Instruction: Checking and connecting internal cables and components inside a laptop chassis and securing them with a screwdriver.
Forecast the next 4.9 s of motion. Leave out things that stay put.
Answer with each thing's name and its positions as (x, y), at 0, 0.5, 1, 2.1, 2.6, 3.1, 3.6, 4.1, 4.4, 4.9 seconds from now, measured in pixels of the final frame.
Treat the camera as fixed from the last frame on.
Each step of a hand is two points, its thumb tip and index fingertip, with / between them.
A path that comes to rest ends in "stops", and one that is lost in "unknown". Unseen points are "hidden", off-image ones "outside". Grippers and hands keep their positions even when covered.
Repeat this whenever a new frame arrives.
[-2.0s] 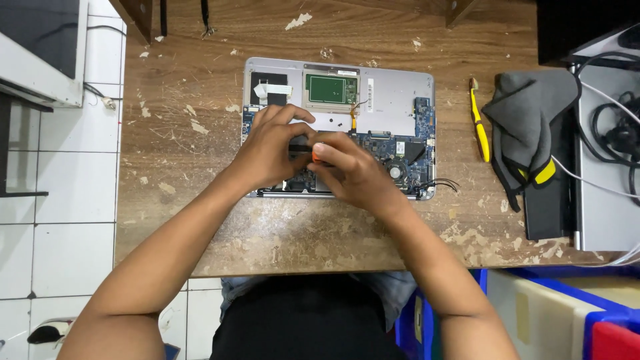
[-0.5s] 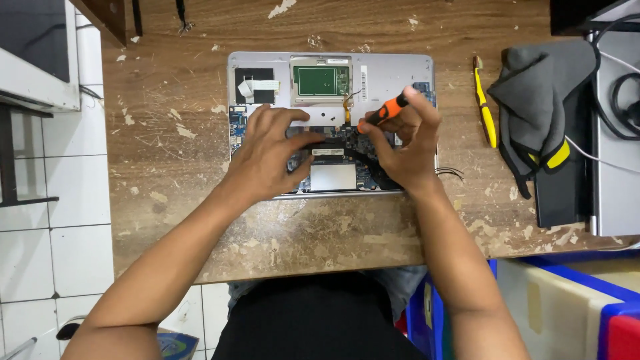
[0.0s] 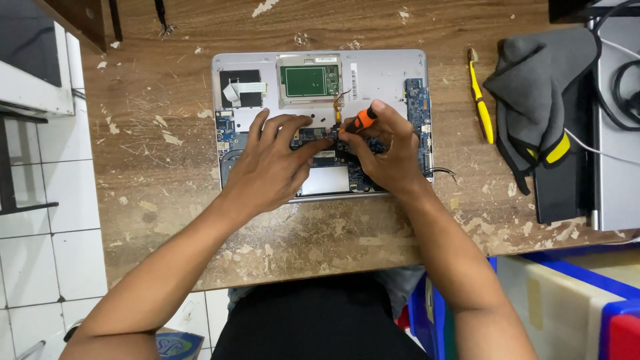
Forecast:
orange and black screwdriver: (360, 121) (362, 123) (352, 125) (350, 128) (370, 109) (360, 115) stops
left hand: (309, 159)/(324, 147) (309, 157)/(323, 147) (310, 157)/(325, 147) (313, 162)/(324, 147) (300, 154)/(307, 143) (298, 150)/(296, 134) (306, 150)/(306, 140) (300, 150)/(300, 142) (297, 146)/(296, 138) (297, 145)/(297, 142)
right hand: (346, 134)/(378, 98) (349, 137)/(379, 106) (341, 139)/(362, 105) (338, 135)/(363, 108) (353, 117)/(401, 93) (343, 124)/(393, 102) (346, 125)/(397, 94) stops

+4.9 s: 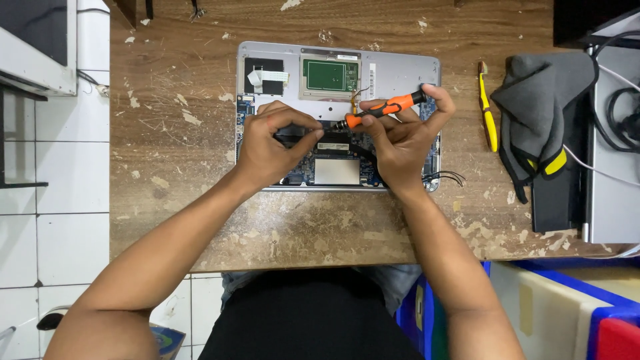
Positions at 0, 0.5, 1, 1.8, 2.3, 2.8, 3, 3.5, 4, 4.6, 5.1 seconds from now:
orange and black screwdriver: (383, 109) (379, 108) (376, 110) (361, 115) (369, 112) (387, 113) (393, 120) (388, 121) (379, 121) (388, 118) (390, 113)
left hand: (318, 132)/(319, 128) (321, 134)/(322, 131) (325, 137)/(325, 131) (321, 129)/(316, 126) (325, 133)/(321, 124) (328, 161)/(334, 141) (340, 197)/(345, 154) (340, 185)/(338, 148) (341, 180)/(340, 145) (342, 172)/(336, 139) (335, 154)/(337, 145)
right hand: (368, 117)/(424, 88) (369, 115)/(421, 86) (374, 111)/(419, 86) (365, 113)/(392, 96) (368, 114)/(401, 91) (370, 124)/(427, 91) (374, 132)/(424, 97) (371, 133)/(414, 100) (363, 131)/(402, 104) (370, 130)/(419, 99) (376, 122)/(431, 86)

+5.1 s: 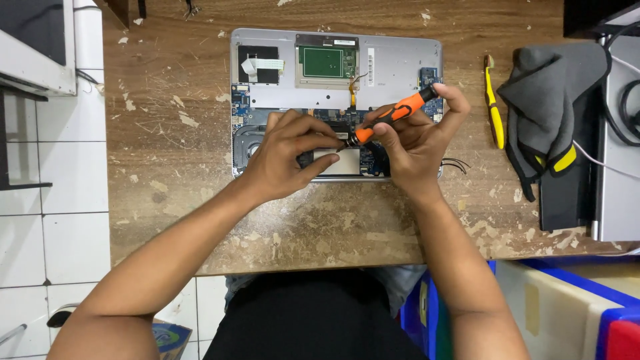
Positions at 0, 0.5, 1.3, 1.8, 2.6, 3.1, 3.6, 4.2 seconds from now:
orange and black screwdriver: (393, 114) (393, 115) (392, 125) (379, 124) (370, 134) (375, 129) (375, 136) (374, 135)
right hand: (379, 124)/(436, 86) (377, 123)/(435, 86) (371, 139)/(431, 111) (364, 135)/(404, 106) (356, 147)/(381, 131) (364, 140)/(393, 120) (365, 143)/(393, 127) (367, 143)/(395, 127)

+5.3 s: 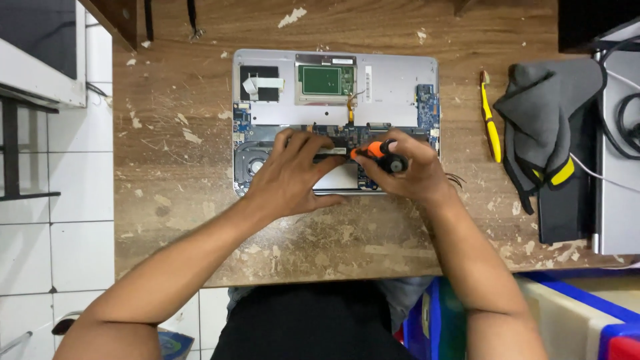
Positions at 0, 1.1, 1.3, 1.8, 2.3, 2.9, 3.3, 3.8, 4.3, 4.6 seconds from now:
orange and black screwdriver: (371, 150) (363, 154) (371, 149) (367, 148) (369, 156) (362, 160) (365, 149) (361, 149) (378, 140) (361, 133)
left hand: (345, 200)/(339, 163) (346, 197)/(341, 162) (347, 197)/(341, 162) (346, 197)/(342, 162) (347, 197)/(340, 163) (345, 198)/(339, 164) (347, 198)/(340, 164) (350, 198)/(339, 166) (347, 189)/(338, 167) (317, 156)/(302, 177)
right hand: (363, 163)/(390, 144) (349, 166)/(377, 150) (357, 159)/(388, 142) (354, 161)/(378, 139) (353, 163)/(382, 150) (349, 171)/(373, 157) (352, 160)/(374, 149) (348, 159)/(370, 143) (369, 153)/(407, 129) (358, 141)/(374, 123)

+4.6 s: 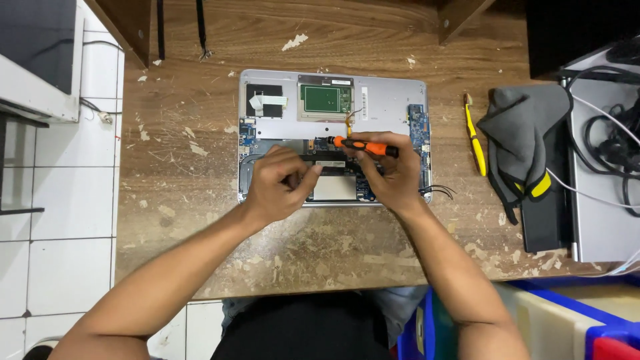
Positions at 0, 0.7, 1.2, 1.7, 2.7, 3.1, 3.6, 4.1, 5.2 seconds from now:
orange and black screwdriver: (361, 146) (382, 145) (381, 147) (383, 147) (384, 123) (344, 130) (332, 133) (324, 137) (324, 140)
left hand: (320, 167)/(306, 187) (327, 166)/(328, 150) (327, 166)/(327, 160) (324, 165)/(325, 160) (323, 165)/(318, 139) (313, 170)/(306, 148) (311, 171)/(305, 152) (310, 170)/(304, 152) (310, 172)/(303, 144)
right hand: (359, 153)/(373, 137) (383, 149)/(405, 126) (385, 151)/(402, 128) (386, 153)/(402, 131) (374, 131)/(417, 94) (336, 140)/(366, 110) (327, 143)/(350, 115) (322, 148)/(337, 124) (309, 151)/(331, 131)

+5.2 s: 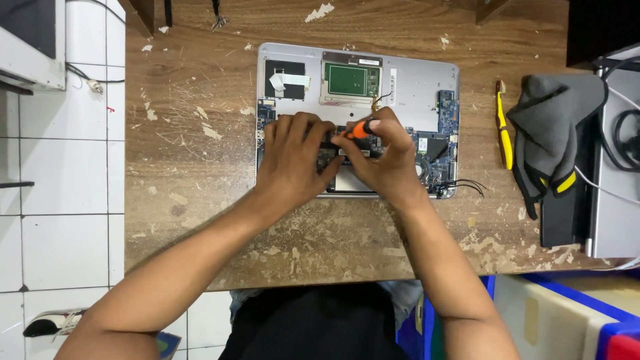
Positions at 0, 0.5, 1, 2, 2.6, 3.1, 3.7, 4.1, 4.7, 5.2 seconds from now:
orange and black screwdriver: (359, 131) (362, 128) (365, 131) (365, 131) (372, 126) (354, 133) (358, 127) (358, 130) (362, 130) (450, 107)
left hand: (334, 163)/(329, 132) (336, 163)/(329, 143) (337, 163)/(330, 147) (337, 160)/(331, 145) (337, 159)/(332, 142) (336, 161)/(330, 145) (338, 161)/(331, 145) (340, 159)/(332, 145) (340, 157)/(333, 144) (369, 184)/(370, 156)
right hand: (340, 142)/(371, 123) (344, 137)/(376, 121) (344, 140)/(379, 128) (345, 140)/(383, 123) (348, 138)/(386, 124) (334, 143)/(363, 130) (342, 140)/(370, 120) (342, 140)/(368, 124) (347, 141)/(377, 122) (442, 124)/(467, 78)

